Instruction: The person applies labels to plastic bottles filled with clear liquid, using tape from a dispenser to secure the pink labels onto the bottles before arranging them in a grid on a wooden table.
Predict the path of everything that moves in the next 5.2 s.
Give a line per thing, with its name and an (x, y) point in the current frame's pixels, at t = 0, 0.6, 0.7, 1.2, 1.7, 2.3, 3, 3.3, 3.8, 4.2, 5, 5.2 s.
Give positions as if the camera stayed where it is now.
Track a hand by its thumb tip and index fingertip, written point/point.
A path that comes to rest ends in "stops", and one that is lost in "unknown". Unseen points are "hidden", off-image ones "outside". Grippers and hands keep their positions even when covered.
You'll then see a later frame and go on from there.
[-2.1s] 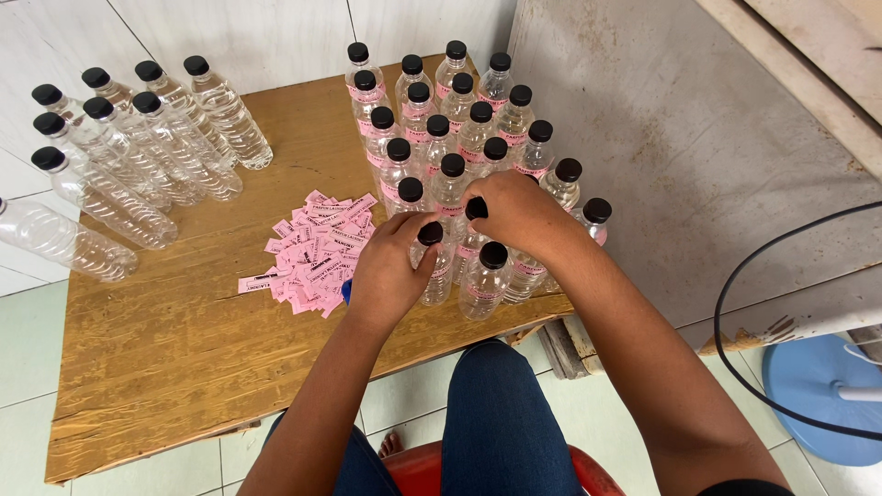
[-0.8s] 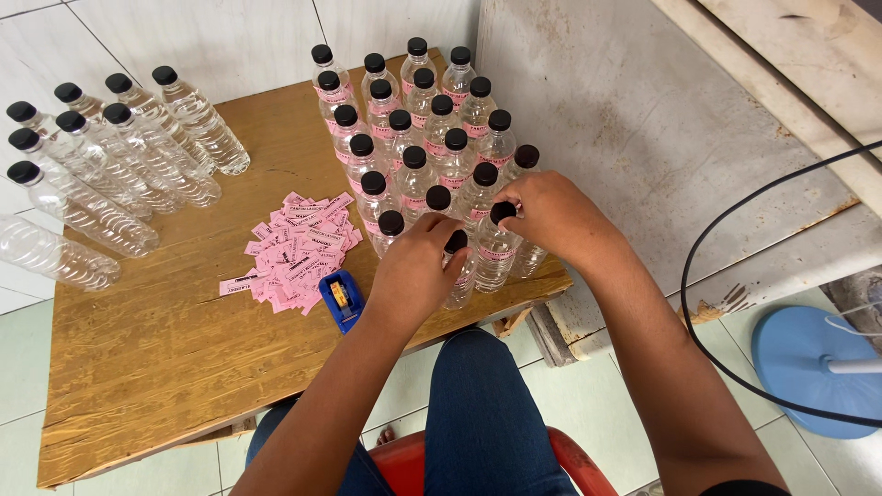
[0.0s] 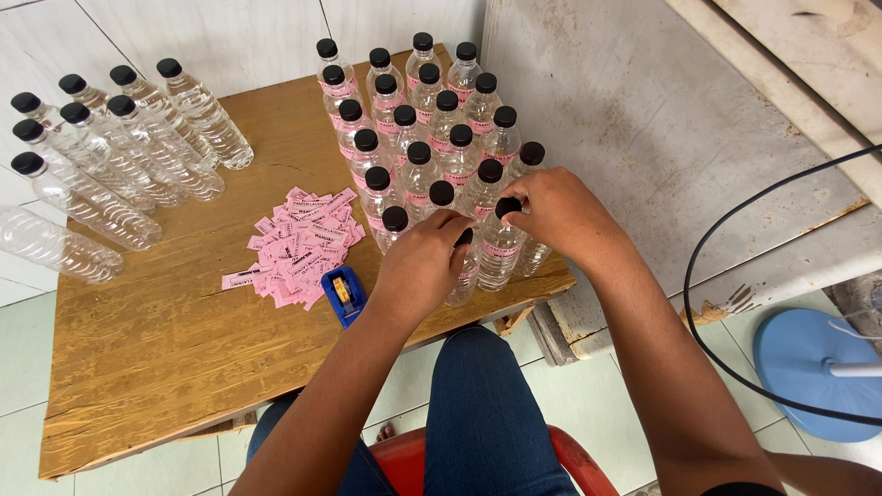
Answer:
pink-labeled bottle with black cap: (535, 256) (535, 256) (535, 256) (538, 234) stops
left hand: (463, 249)/(471, 226) (439, 248)/(446, 229) (401, 260)/(414, 248) (322, 314)/(332, 307) (318, 315)/(327, 309) (302, 311)/(306, 306) (306, 314)/(295, 299) (306, 313)/(296, 299) (303, 313)/(296, 298) (304, 315)/(298, 299) (300, 317)/(294, 300) (290, 315)/(283, 297)
right hand: (508, 219)/(503, 198) (549, 164)/(539, 155) (564, 162)/(557, 150) (553, 199)/(552, 180) (551, 205)/(551, 181) (485, 81)/(480, 83) (428, 80)/(435, 68) (433, 83)/(436, 77) (401, 69)/(415, 52) (337, 91)/(342, 85) (352, 99)/(353, 71) (404, 142)/(402, 121)

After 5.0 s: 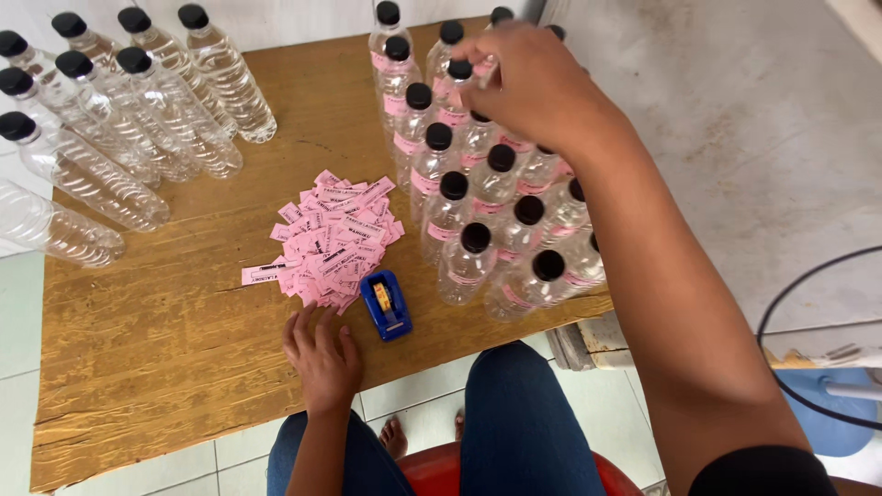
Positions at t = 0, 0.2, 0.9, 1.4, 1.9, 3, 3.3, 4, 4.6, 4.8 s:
pink-labeled bottle with black cap: (466, 266) (466, 266) (477, 277) (487, 283) (524, 298) stops
pink-labeled bottle with black cap: (515, 237) (515, 237) (517, 252) (523, 254) (547, 255) stops
pink-labeled bottle with black cap: (525, 288) (525, 288) (525, 288) (525, 288) (539, 299) (534, 299) (531, 291) stops
left hand: (340, 330)/(334, 311) (331, 329)/(325, 310) (494, 261)/(484, 225) (499, 263)/(489, 221) (571, 305)/(586, 268) (577, 295)/(578, 256) (541, 330)/(535, 312) (565, 355)/(506, 315) (518, 353)/(452, 322) (511, 339)/(437, 303)
right hand: (455, 95)/(456, 58) (519, 158)/(510, 129) (529, 232)/(523, 211) (540, 234)/(530, 205) (644, 271)/(635, 229) (634, 253)/(625, 224) (768, 258)/(788, 236) (582, 304)/(623, 270) (563, 331)/(638, 277) (552, 327)/(633, 278)

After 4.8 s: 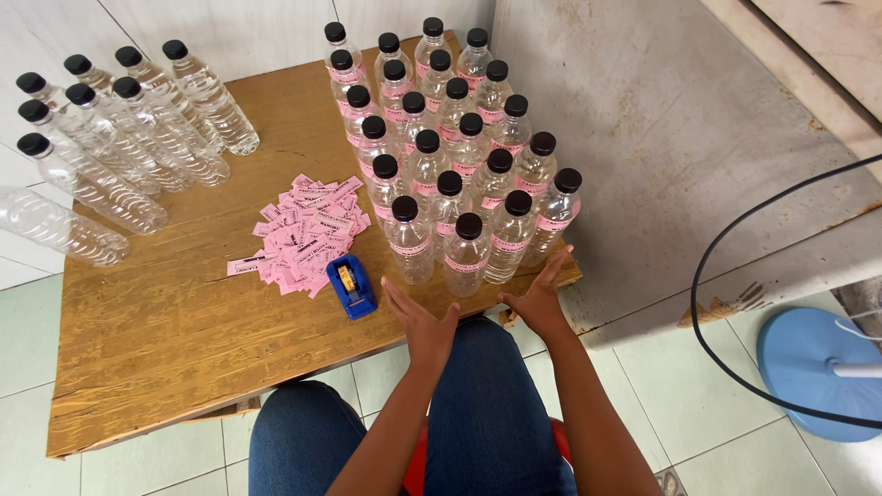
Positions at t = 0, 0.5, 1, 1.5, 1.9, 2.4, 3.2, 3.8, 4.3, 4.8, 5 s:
left hand: (456, 305)/(385, 275) (467, 294)/(392, 266) (468, 295)/(391, 265) (466, 297)/(389, 265) (434, 306)/(371, 268) (402, 217)/(401, 183) (413, 216)/(409, 183) (389, 171)/(393, 150) (393, 161)/(396, 128) (452, 186)/(461, 172) (446, 185)/(455, 179)
right hand: (497, 295)/(569, 245) (489, 294)/(558, 246) (487, 283)/(559, 246) (487, 278)/(558, 245) (514, 295)/(561, 243) (517, 293)/(561, 246) (514, 293)/(561, 244) (515, 291)/(562, 243) (568, 274)/(622, 241) (493, 168)/(487, 147) (494, 170)/(488, 154)

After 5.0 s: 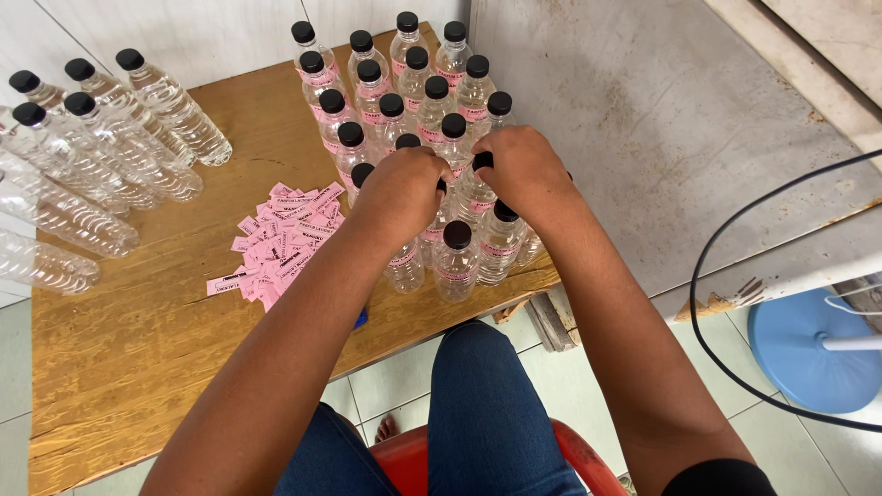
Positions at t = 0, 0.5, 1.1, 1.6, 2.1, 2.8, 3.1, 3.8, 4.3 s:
strip of clear tape: hidden hidden hidden hidden hidden (337, 305) (340, 312) (339, 326) (343, 337)
left hand: (435, 192)/(444, 184) (437, 195)/(446, 187) (446, 285)/(424, 276) (270, 351)/(263, 330) (353, 331)/(291, 283) (356, 325)/(306, 283) stops
right hand: (484, 172)/(476, 155) (484, 173)/(480, 153) (359, 323)/(342, 314) (345, 316)/(351, 299) (337, 301)/(348, 309) (331, 305)/(335, 315) (341, 316)/(344, 325) (345, 339)/(345, 348) (358, 353)/(353, 363)

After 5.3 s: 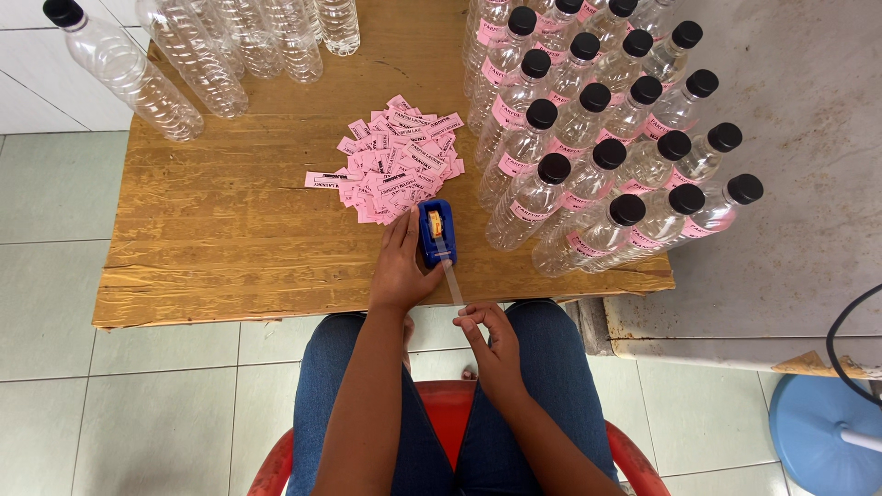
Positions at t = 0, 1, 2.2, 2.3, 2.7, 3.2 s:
strip of clear tape: (452, 282) (458, 297) (457, 311) stops
left hand: (448, 265)/(415, 206) (448, 260)/(416, 206) (417, 257)/(415, 253) (431, 267)/(434, 270) (451, 261)/(455, 270) (449, 263)/(450, 266)
right hand: (466, 319)/(456, 326) (475, 336)/(464, 343) (475, 365)/(463, 370) stops

